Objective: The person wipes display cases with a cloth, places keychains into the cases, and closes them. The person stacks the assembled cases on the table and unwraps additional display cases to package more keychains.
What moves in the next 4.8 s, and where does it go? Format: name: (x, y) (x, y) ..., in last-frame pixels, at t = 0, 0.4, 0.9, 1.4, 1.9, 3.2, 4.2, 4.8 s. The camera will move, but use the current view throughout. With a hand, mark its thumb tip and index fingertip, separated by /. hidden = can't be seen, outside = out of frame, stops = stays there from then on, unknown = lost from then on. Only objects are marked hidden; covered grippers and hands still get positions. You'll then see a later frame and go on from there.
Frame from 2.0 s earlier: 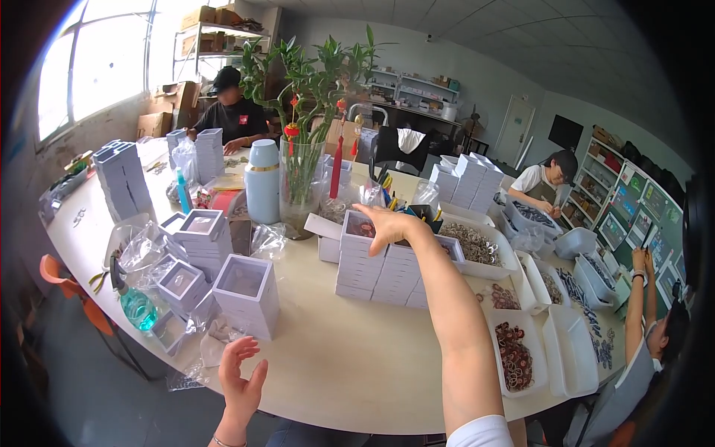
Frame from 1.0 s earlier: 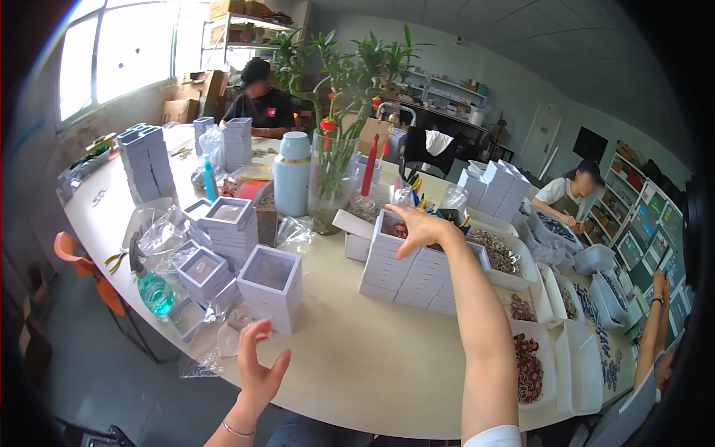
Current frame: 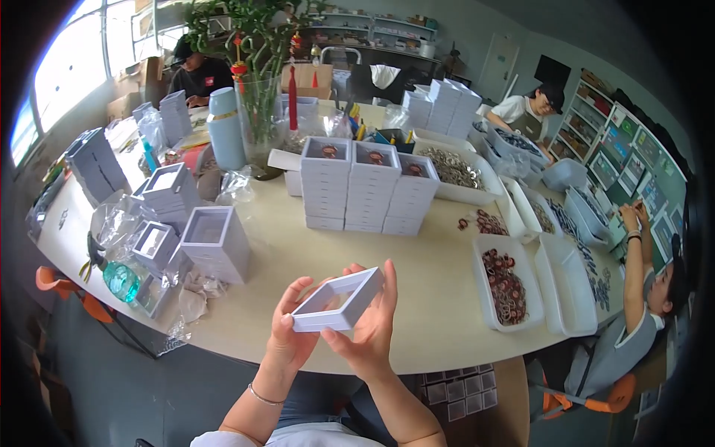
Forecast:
white square display case with clear window: (337, 299) (361, 330) (358, 333) (355, 343) (346, 347) (140, 398) (359, 322) (401, 323)
left hand: (289, 317)/(310, 279) (347, 343)/(360, 306) (361, 381)/(364, 312) (359, 384)/(355, 309) (351, 391)/(347, 313) (132, 407)/(135, 370) (365, 346)/(345, 295) (394, 360)/(377, 299)
right hand: (318, 333)/(391, 261) (348, 351)/(383, 302) (354, 366)/(390, 302) (350, 378)/(380, 308) (345, 387)/(364, 314) (179, 424)/(142, 348) (462, 319)/(466, 311) (426, 281)/(430, 282)

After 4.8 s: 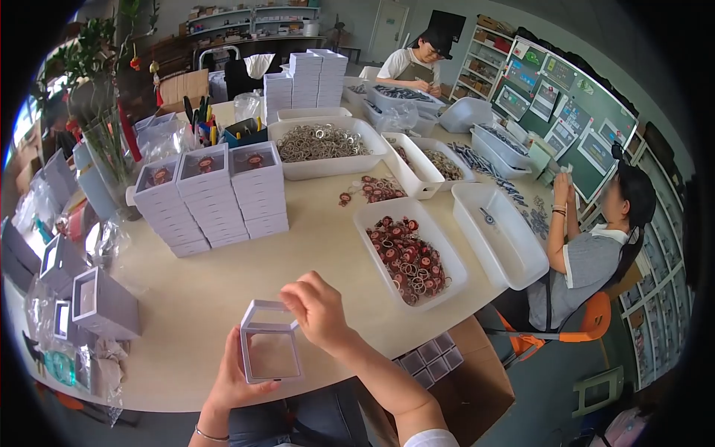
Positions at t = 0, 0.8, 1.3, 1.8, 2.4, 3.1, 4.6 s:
white square display case with clear window: (271, 346) (261, 338) stops
red cartoon figure keychain: hidden hidden (407, 225) (251, 385) (239, 388) (261, 382) (272, 333)
left hand: (281, 387)/(246, 322) (264, 382)/(224, 327) (247, 386)/(219, 347) (225, 364)/(255, 343) (208, 358)/(227, 353) (229, 357)/(244, 355) (248, 331)/(243, 328)
right hand: (280, 293)/(287, 292) (382, 227)/(391, 218) (397, 209)/(398, 211) (267, 353)/(266, 356) (257, 401)/(262, 394) (275, 395)/(280, 396) (290, 345)/(285, 340)

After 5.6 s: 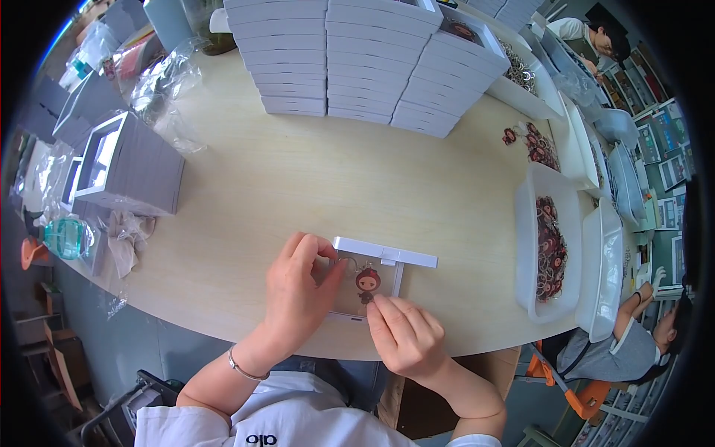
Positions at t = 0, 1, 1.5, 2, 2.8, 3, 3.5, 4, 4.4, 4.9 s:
white square display case with clear window: (366, 282) (363, 284) (365, 283) (361, 290) (366, 288) (364, 287) (445, 245) (467, 235) (488, 233) (508, 212)
red cartoon figure keychain: (368, 282) (366, 280) (367, 282) (367, 282) (367, 282) (368, 280) (451, 239) (471, 230) (495, 227) (514, 210)
left hand: (340, 264)/(329, 258) (323, 320)/(316, 285) (323, 321)/(315, 287) (323, 318)/(315, 276) (330, 318)/(320, 254) (331, 323)/(302, 252) (320, 313)/(285, 256) (321, 312)/(289, 256) stops
right hand: (378, 316)/(377, 305) (362, 309)/(378, 285) (389, 320)/(408, 301) (375, 324)/(387, 275) (359, 353)/(403, 282) (365, 327)/(403, 241) (431, 288)/(520, 210) (446, 279)/(540, 200) (463, 281)/(562, 198) (478, 268)/(583, 179)

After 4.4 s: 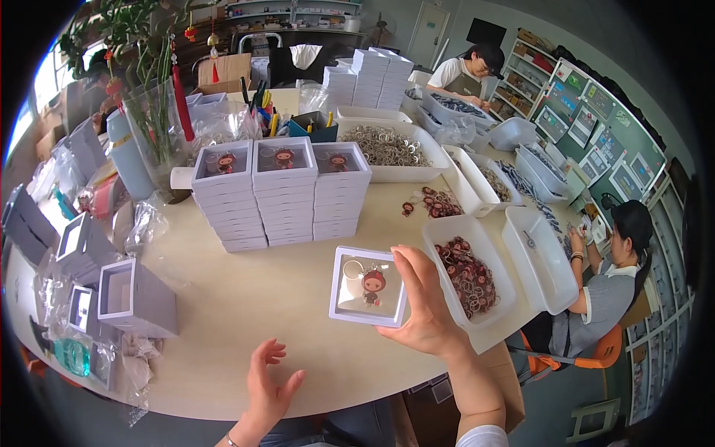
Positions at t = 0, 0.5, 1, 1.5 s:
white square display case with clear window: (369, 287) (375, 272) (363, 145) (340, 151)
red cartoon figure keychain: (373, 283) (379, 269) (364, 143) (339, 151)
right hand: (377, 319)/(393, 253) (382, 308)/(402, 237) (375, 184)/(381, 102) (352, 172)/(358, 112)

